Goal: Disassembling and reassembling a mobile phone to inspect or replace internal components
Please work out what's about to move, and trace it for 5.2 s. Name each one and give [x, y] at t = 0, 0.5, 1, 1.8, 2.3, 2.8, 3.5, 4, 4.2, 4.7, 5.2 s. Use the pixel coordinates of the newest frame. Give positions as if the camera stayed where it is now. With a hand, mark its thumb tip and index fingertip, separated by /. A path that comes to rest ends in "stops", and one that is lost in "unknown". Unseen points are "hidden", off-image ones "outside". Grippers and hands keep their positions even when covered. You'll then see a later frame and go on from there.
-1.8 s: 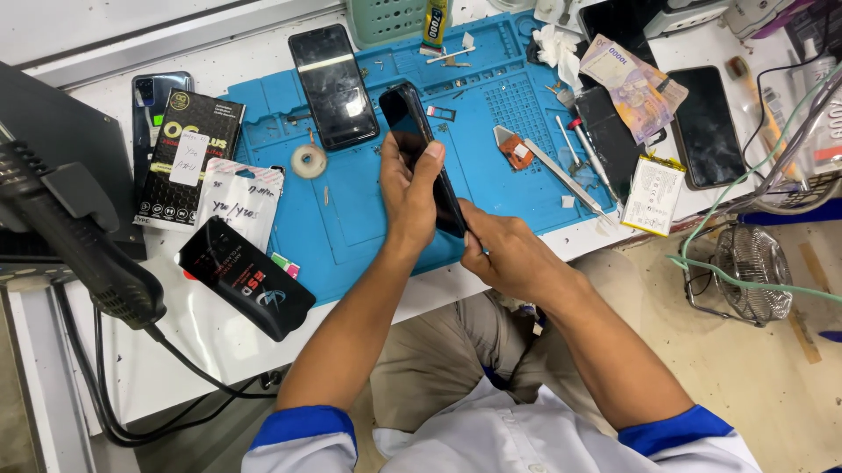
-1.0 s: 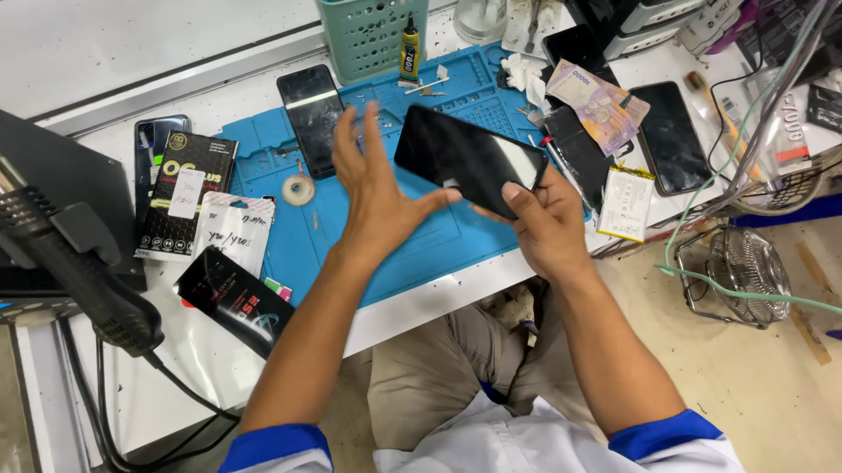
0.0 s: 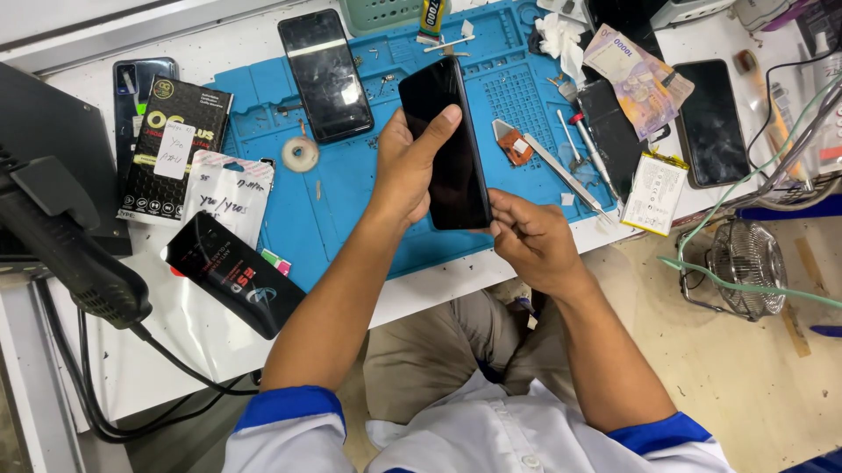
black smartphone body: [446, 145] [449, 150] [458, 166] [475, 183] [479, 194] [484, 200] [486, 223] [481, 236] [480, 234] [483, 239] [483, 245]
left hand: [456, 100]/[441, 102] [458, 110]/[447, 109] [472, 132]/[458, 121] [509, 196]/[479, 116] [512, 218]/[482, 114] [519, 233]/[490, 117] [495, 271]/[517, 137] [482, 285]/[518, 164] [480, 282]/[516, 159] [477, 288]/[517, 169] [474, 294]/[524, 182]
right hand: [493, 223]/[482, 189] [498, 223]/[484, 193] [490, 225]/[480, 192] [514, 191]/[500, 173] [517, 180]/[511, 147] [543, 168]/[537, 129] [551, 191]/[522, 160] [540, 190]/[522, 178] [534, 185]/[516, 175] [534, 180]/[523, 168] [536, 189]/[524, 181]

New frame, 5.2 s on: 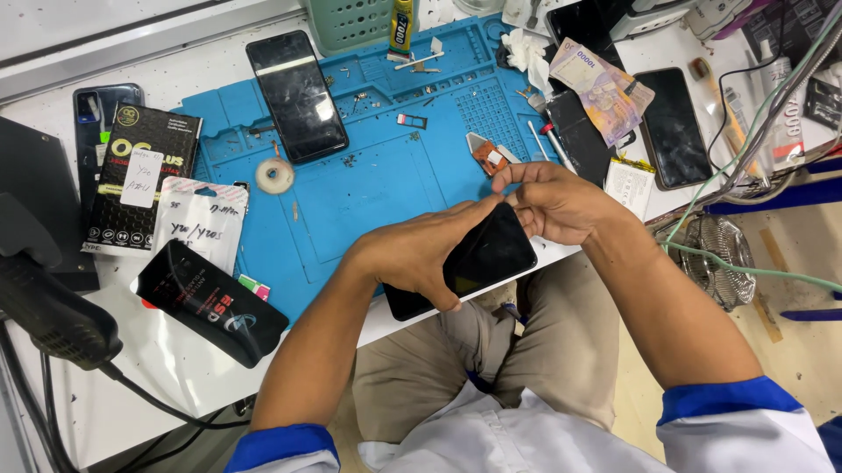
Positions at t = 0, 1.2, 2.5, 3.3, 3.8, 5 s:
black smartphone body: [463, 258] [427, 185] [423, 189] [451, 215] [439, 135] [472, 192]
phone back cover with gray lining: hidden [438, 164] [476, 79] stops
motherboard cover plate with black flap: hidden hidden [429, 230] [420, 253] [405, 108] [486, 138]
white battery with yellow edges: hidden hidden [422, 166] [464, 207] [456, 146] [470, 207]
left hand: [456, 308]/[499, 195] [441, 190]/[440, 148] [409, 176]/[454, 134] [423, 178]/[488, 174] [411, 159]/[448, 132] [470, 195]/[499, 187]
right hand: [511, 200]/[500, 193] [471, 226]/[459, 182] [462, 120]/[491, 85] [473, 186]/[462, 163] [480, 162]/[476, 152] [512, 151]/[511, 148]

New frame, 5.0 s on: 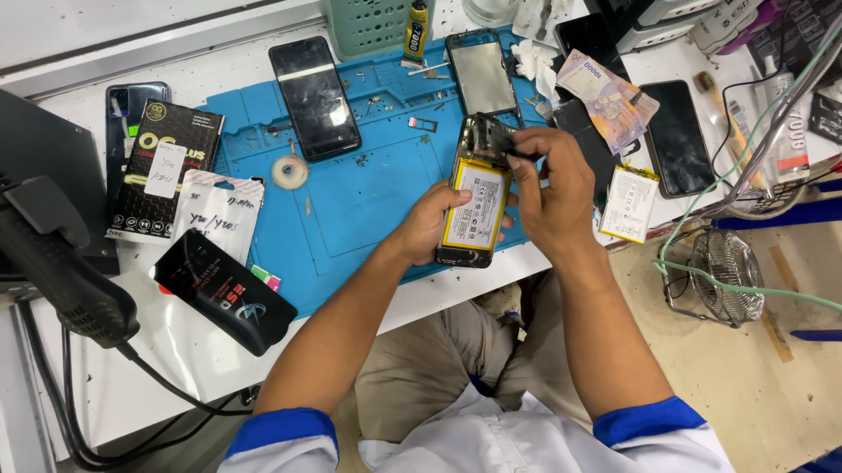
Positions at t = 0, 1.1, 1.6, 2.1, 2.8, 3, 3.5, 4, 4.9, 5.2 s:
black smartphone body: [478, 192] [382, 134] [437, 158] [465, 189] [465, 190] [464, 191] [467, 195] [449, 173] [452, 178] [454, 180]
motherboard cover plate with black flap: [492, 139] [501, 145] [505, 152] stops
white battery with yellow edges: [475, 206] [389, 146] [437, 177] [462, 205] [461, 205] [461, 206] [465, 210] [449, 189] stops
left hand: [476, 195]/[504, 189] [340, 117]/[405, 107] [387, 132]/[466, 139] [429, 156]/[494, 168] [439, 157]/[498, 177] [439, 157]/[497, 181] [444, 167]/[500, 181] [420, 143]/[477, 152] [437, 149]/[477, 162] [439, 146]/[480, 173]
right hand: [516, 152]/[516, 149] [503, 167]/[521, 127] [531, 169]/[542, 127] [542, 176]/[510, 129] [527, 173]/[498, 132] [526, 170]/[497, 129] [534, 161]/[511, 125] [467, 212]/[469, 197] [456, 227]/[454, 221] [456, 224]/[455, 223]

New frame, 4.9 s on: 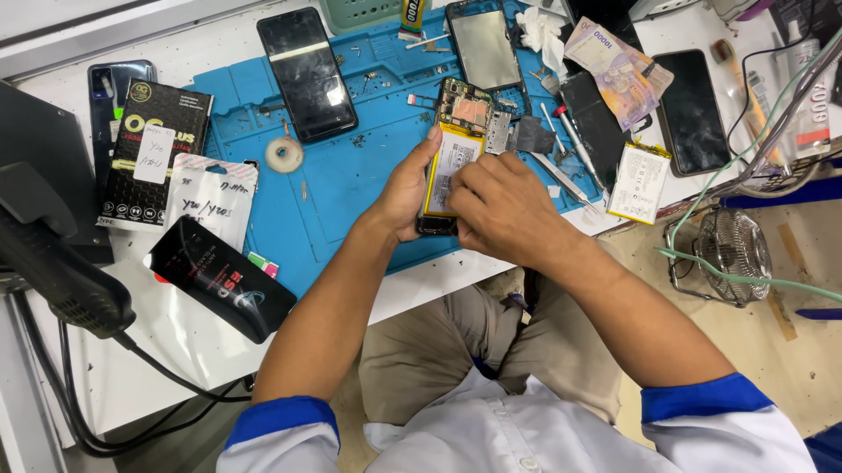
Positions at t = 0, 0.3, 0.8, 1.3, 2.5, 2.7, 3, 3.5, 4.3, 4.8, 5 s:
black smartphone body: [455, 158] [457, 160] [452, 153] [453, 153] [456, 157] [437, 144] [445, 156] stops
white battery with yellow edges: [453, 173] [453, 174] [452, 165] [453, 159] [456, 170] [438, 162] [444, 173] [448, 174] [453, 171] stops
left hand: [439, 127]/[482, 140] [441, 123]/[484, 152] [438, 125]/[484, 142] [441, 128]/[479, 135] [449, 144]/[474, 141] [425, 126]/[461, 136] [438, 122]/[477, 141] [451, 123]/[475, 166] [446, 125]/[472, 143] [442, 128]/[464, 141] [442, 126]/[472, 145]
right hand: [459, 210]/[458, 203] [459, 206]/[458, 205] [451, 209]/[447, 212] [460, 185]/[463, 173] [458, 190]/[478, 139] [458, 204]/[473, 144] [453, 214]/[452, 189] [447, 212]/[459, 208] [472, 198]/[470, 196] [463, 209]/[456, 193] [461, 213]/[451, 189]

